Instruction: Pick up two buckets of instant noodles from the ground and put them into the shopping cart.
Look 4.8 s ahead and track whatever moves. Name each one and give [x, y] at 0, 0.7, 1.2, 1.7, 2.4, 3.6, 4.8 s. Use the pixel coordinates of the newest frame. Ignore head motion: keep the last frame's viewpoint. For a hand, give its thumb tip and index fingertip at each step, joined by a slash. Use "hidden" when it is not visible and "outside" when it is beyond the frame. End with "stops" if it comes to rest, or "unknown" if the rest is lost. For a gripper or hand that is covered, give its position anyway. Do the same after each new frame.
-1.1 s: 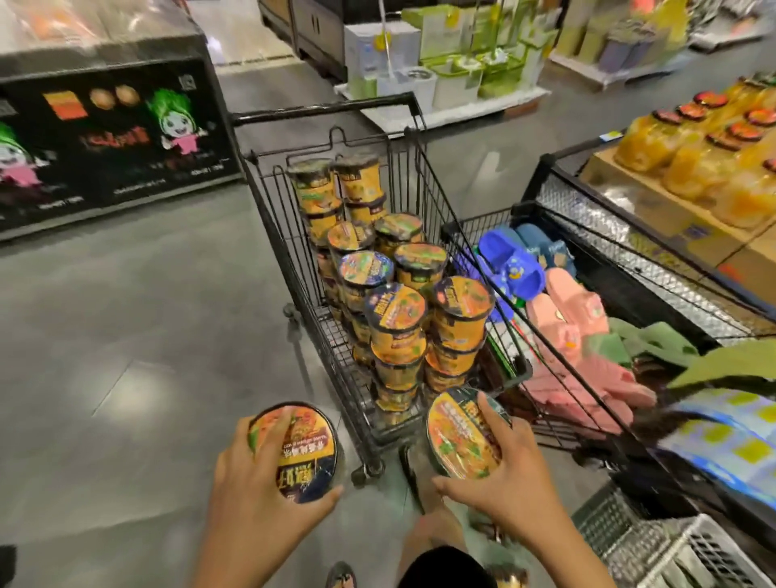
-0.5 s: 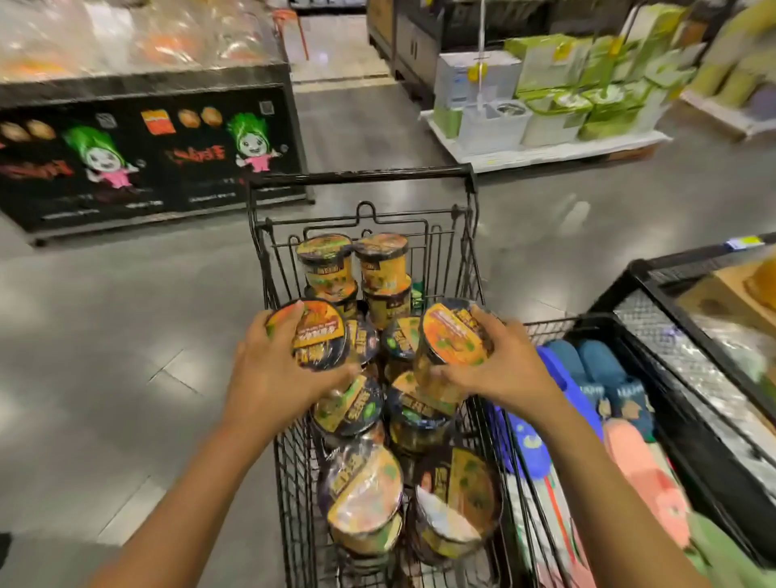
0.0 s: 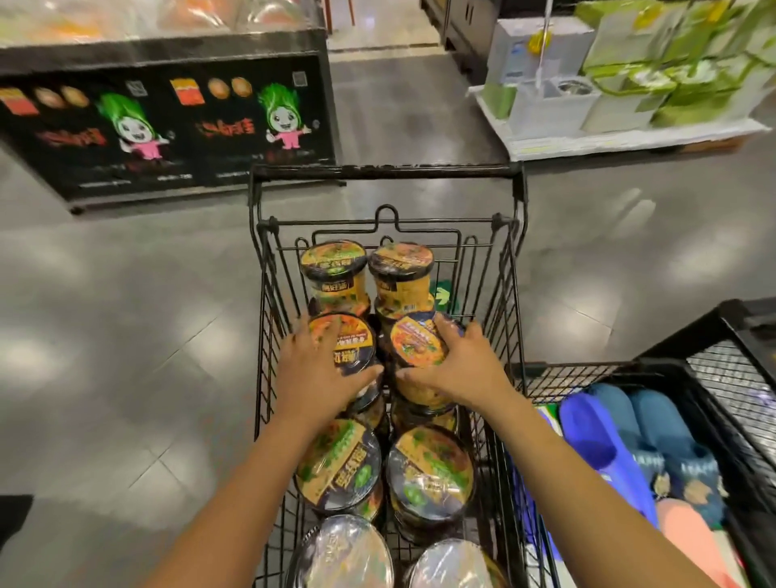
yellow instant noodle cup with dark lid: [342, 349] [337, 326] [337, 335] stops
yellow instant noodle cup with dark lid: [418, 353] [417, 331] stops
left hand: [382, 363]/[335, 315] [355, 362]/[314, 315] [325, 529]/[296, 431] outside outside outside outside
right hand: [397, 370]/[438, 311] [403, 381]/[457, 307] [368, 555]/[472, 464] outside unknown

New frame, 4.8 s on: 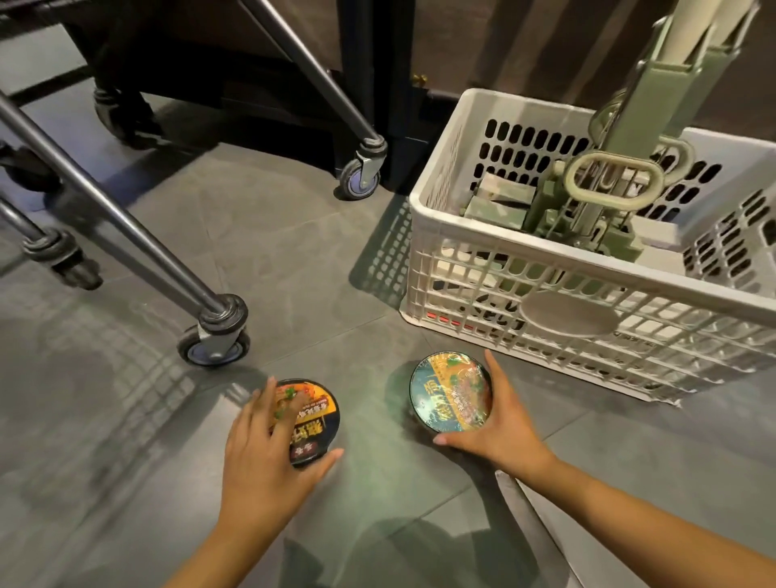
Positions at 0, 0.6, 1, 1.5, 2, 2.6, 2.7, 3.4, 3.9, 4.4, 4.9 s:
yellow instant noodle cup with dark lid: [303, 421] [295, 419] [298, 341] [285, 279] hidden hidden hidden hidden hidden hidden hidden
yellow instant noodle cup with dark lid: [450, 393] [435, 384] [410, 327] [427, 305] hidden hidden hidden hidden hidden hidden hidden
left hand: [341, 450]/[304, 394] [335, 453]/[291, 386] [338, 367]/[283, 311] [342, 313]/[270, 260] unknown
right hand: [432, 443]/[483, 350] [414, 430]/[444, 339] [387, 372]/[409, 291] [396, 355]/[428, 270] unknown

